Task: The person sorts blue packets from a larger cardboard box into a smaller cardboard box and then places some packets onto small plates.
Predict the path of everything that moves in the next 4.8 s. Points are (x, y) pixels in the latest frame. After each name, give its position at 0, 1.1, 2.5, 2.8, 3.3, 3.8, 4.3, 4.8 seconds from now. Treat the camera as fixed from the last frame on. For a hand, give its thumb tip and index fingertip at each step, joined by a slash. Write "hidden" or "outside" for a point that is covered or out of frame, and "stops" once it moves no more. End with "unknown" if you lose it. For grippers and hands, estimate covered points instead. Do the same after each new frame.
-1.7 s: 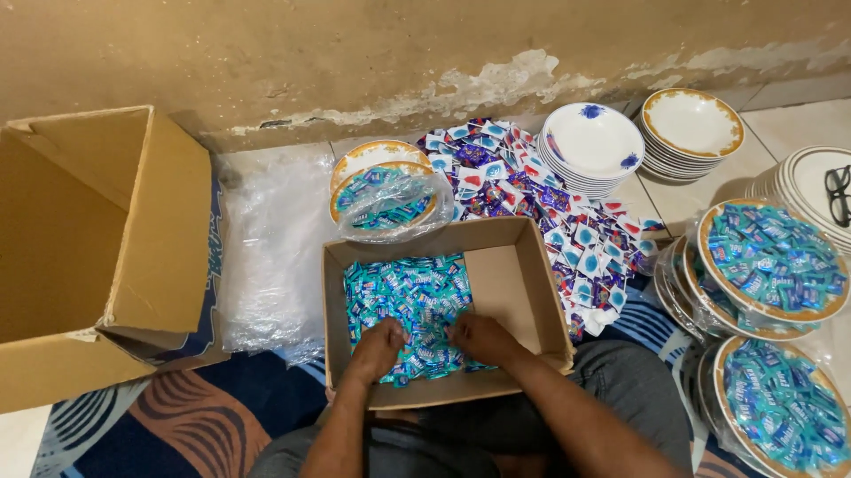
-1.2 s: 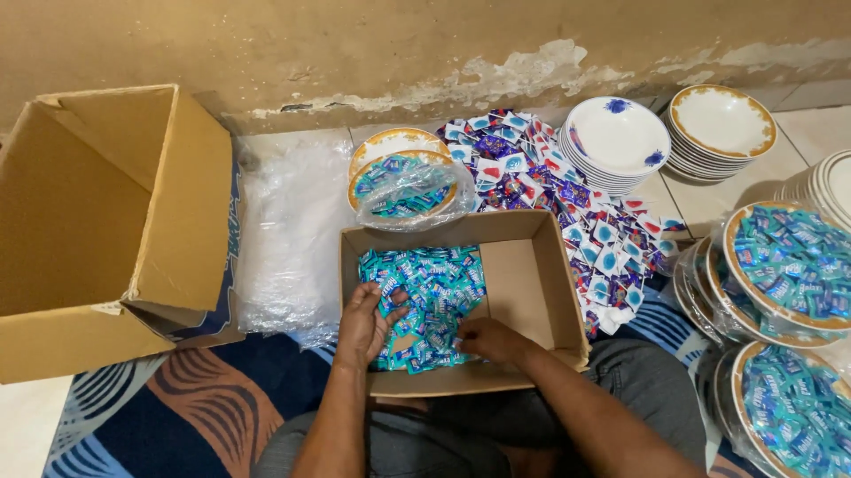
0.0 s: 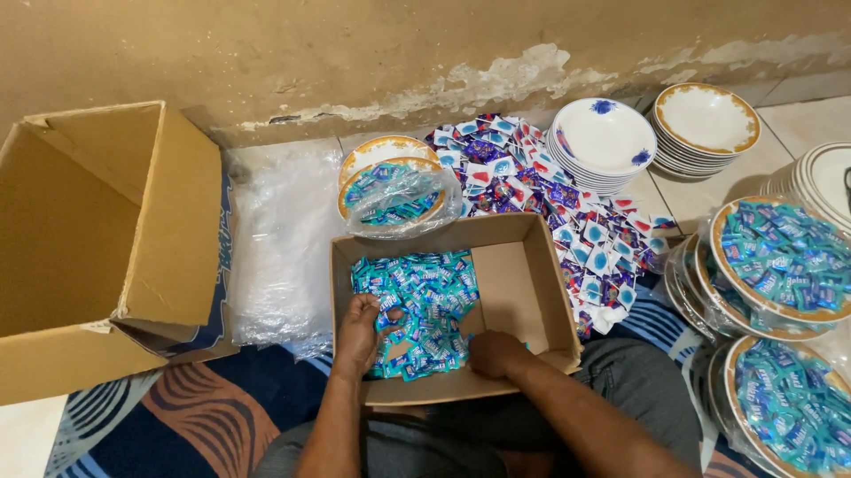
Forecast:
left hand: (377, 302)/(376, 299) (390, 312)/(385, 307) (404, 327)/(400, 306) (413, 356)/(415, 352) (404, 317)/(405, 317) (386, 317)/(389, 293) (420, 376)/(414, 368) (420, 329)/(410, 329)
right hand: (475, 360)/(481, 354) (482, 261)/(445, 269) (480, 296)/(475, 297) (469, 337)/(469, 337) (470, 362)/(455, 359) (466, 340)/(460, 337) (470, 317)/(471, 315) (480, 299)/(475, 312)

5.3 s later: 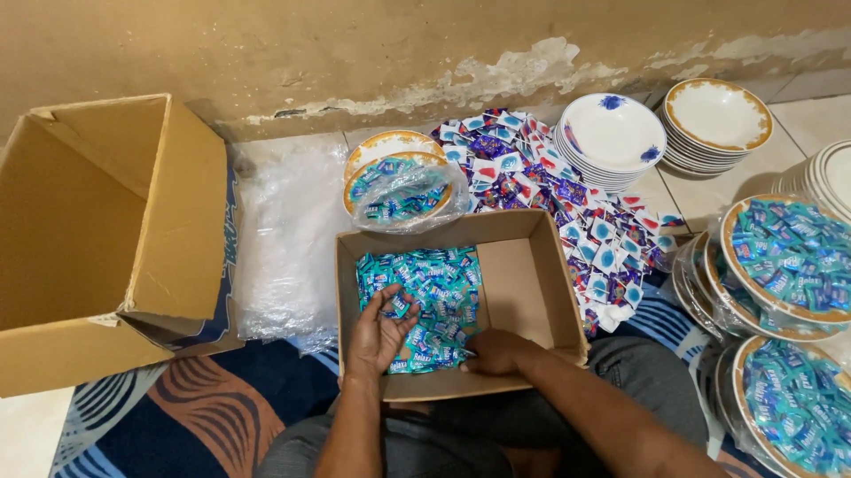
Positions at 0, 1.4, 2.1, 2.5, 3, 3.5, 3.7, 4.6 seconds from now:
gold-rimmed plate of blue packets in a clear plastic bag: (402, 190) (402, 190) (402, 190) (402, 190) (398, 185) (394, 167) (407, 168) (453, 350)
handful of blue candy packets: hidden (435, 304) (417, 325) (398, 194) hidden hidden hidden hidden
left hand: (377, 291)/(397, 286) (363, 290)/(386, 287) (386, 300)/(388, 298) (354, 163)/(370, 170) (367, 203)/(324, 200) (337, 170)/(337, 162) (328, 155)/(331, 149) (423, 411)/(416, 399)
right hand: (469, 363)/(474, 359) (499, 263)/(462, 277) (453, 322)/(451, 320) (437, 158)/(422, 179) (433, 185)/(459, 161) (449, 127)/(447, 125) (471, 104)/(468, 101) (545, 376)/(526, 362)

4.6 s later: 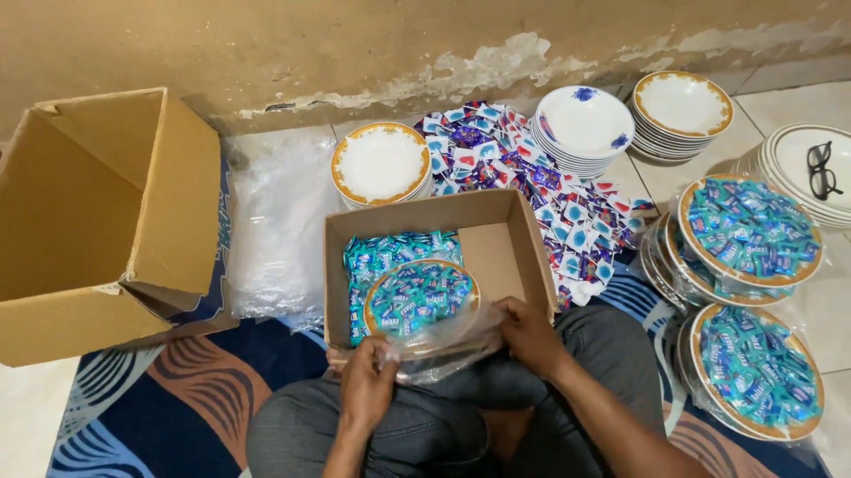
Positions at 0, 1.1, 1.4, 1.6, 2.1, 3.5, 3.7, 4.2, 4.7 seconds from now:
gold-rimmed plate of blue packets in a clear plastic bag: (422, 305) (423, 302) (423, 300) (421, 302) (419, 296) (400, 267) (405, 269) (417, 277) (433, 257)
left hand: (394, 362)/(388, 351) (379, 371)/(371, 373) (378, 402)/(368, 385) (376, 435)/(378, 415) (353, 329)/(353, 333) (333, 277)/(355, 280) (335, 278)/(356, 280) (341, 278)/(365, 280) (325, 281)/(356, 279)
right hand: (505, 327)/(489, 317) (525, 356)/(512, 346) (529, 360)/(517, 348) (534, 374)/(518, 370) (491, 283)/(490, 274) (532, 298)/(521, 305) (512, 314)/(517, 322) (497, 211)/(458, 253) (490, 227)/(476, 245)

